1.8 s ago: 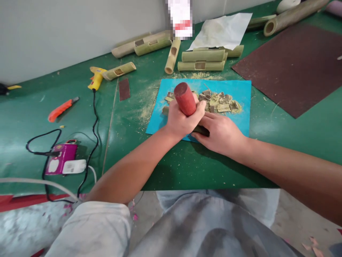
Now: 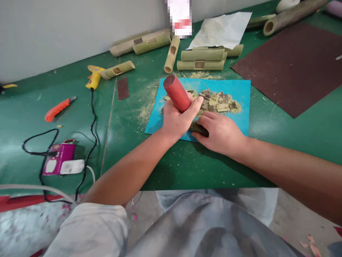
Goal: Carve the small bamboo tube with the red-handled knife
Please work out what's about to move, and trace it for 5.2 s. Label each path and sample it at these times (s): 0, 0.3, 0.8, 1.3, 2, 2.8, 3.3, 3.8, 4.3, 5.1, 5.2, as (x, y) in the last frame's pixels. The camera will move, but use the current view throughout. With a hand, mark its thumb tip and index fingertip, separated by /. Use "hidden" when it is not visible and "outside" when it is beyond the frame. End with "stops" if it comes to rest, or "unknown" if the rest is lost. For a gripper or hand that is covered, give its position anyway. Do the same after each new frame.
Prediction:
red-handled carving knife: (181, 99) (183, 106) (182, 100) (183, 97) (147, 95) (164, 129) (165, 131) stops
left hand: (203, 97)/(192, 113) (206, 103)/(187, 118) (205, 97)/(192, 114) (206, 101)/(187, 116) (174, 89)/(178, 103) (186, 133)/(187, 128) (188, 137)/(189, 129) (187, 134)/(188, 130) (191, 136)/(189, 131) stops
right hand: (196, 132)/(197, 131) (195, 132)/(197, 130) (195, 132)/(198, 131) (196, 133)/(198, 132) (207, 128)/(199, 123) (200, 131)/(196, 127) (201, 131)/(196, 127) (201, 130)/(196, 127) (196, 132)/(196, 129) stops

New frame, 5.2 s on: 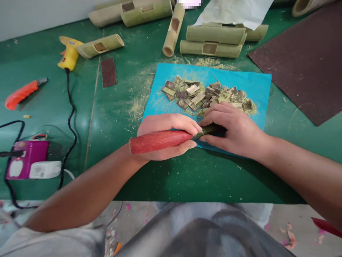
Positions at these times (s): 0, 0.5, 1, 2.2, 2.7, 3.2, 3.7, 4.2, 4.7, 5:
red-handled carving knife: (164, 140) (149, 145) (158, 138) (167, 137) (164, 139) (150, 141) (166, 143) (166, 152) (169, 147) (169, 121)
small dark green bamboo tube: (202, 132) (194, 133) (197, 132) (201, 131) (201, 130) (194, 132) (203, 131) (203, 132) (205, 132) (199, 133)
left hand: (199, 145)/(199, 139) (186, 138)/(184, 143) (193, 137)/(190, 137) (198, 142)/(196, 136) (196, 139)/(195, 139) (187, 135)/(184, 141) (202, 154)/(198, 141) (199, 154)/(202, 146) (203, 149)/(202, 144) (201, 130)/(198, 130)

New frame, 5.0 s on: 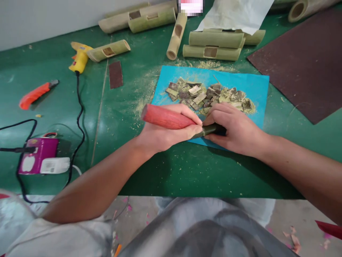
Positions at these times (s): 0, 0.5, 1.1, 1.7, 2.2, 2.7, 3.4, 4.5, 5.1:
red-handled carving knife: (173, 119) (175, 108) (178, 105) (166, 136) (170, 139) (152, 136) (168, 137) (154, 117) (160, 122)
small dark green bamboo tube: (201, 131) (193, 134) (192, 134) (202, 132) (204, 132) (196, 133) (203, 131) (193, 128) (195, 129)
left hand: (202, 128)/(200, 127) (197, 120)/(197, 120) (200, 116)/(196, 117) (198, 138)/(199, 137) (200, 141)/(200, 139) (193, 133)/(189, 139) (200, 140)/(197, 137) (189, 109)/(182, 119) (191, 112)/(185, 120)
right hand: (207, 133)/(205, 131) (205, 134)/(206, 131) (205, 134)/(206, 132) (206, 135)/(204, 132) (206, 135)/(204, 131) (205, 135)/(204, 131) (206, 135)/(203, 132) (203, 131)/(202, 124) (203, 132)/(203, 130)

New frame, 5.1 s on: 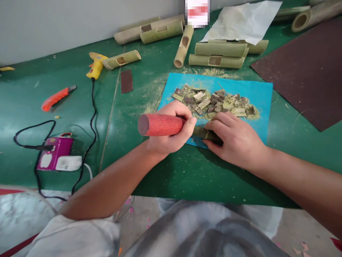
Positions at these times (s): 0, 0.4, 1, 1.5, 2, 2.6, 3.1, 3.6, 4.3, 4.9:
red-handled carving knife: (166, 126) (165, 128) (164, 129) (163, 130) (161, 129) (164, 129) (160, 122) (160, 121) (158, 121) (164, 132)
left hand: (195, 117)/(189, 124) (194, 119)/(190, 124) (193, 120)/(189, 124) (192, 122)/(189, 128) (191, 120)/(188, 127) (193, 122)/(191, 129) (189, 118)/(186, 126) (189, 119)/(188, 126) (188, 117)/(187, 126) (195, 122)/(191, 132)

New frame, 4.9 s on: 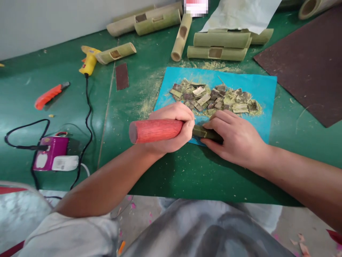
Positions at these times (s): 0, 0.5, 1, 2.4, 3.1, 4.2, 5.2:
red-handled carving knife: (161, 130) (162, 130) (157, 127) (173, 94) (177, 107) (171, 104) (173, 99)
small dark green bamboo tube: (197, 131) (197, 131) (195, 131) (197, 124) (201, 126) (199, 122) (199, 122)
left hand: (194, 119)/(191, 130) (195, 120)/(191, 129) (189, 118)/(186, 127) (202, 88)/(191, 110) (201, 99)/(189, 115) (200, 95)/(191, 113) (204, 92)/(193, 109)
right hand: (204, 136)/(206, 134) (204, 136)/(206, 134) (204, 136)/(206, 134) (203, 130)/(206, 128) stops

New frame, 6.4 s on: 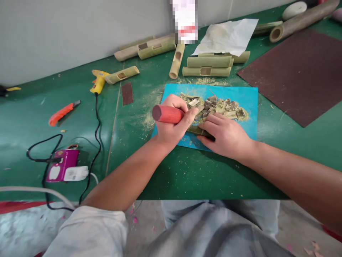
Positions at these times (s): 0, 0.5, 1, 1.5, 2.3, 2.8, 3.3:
red-handled carving knife: (172, 116) (171, 113) (171, 110) (180, 109) (167, 109) (171, 104) (173, 104)

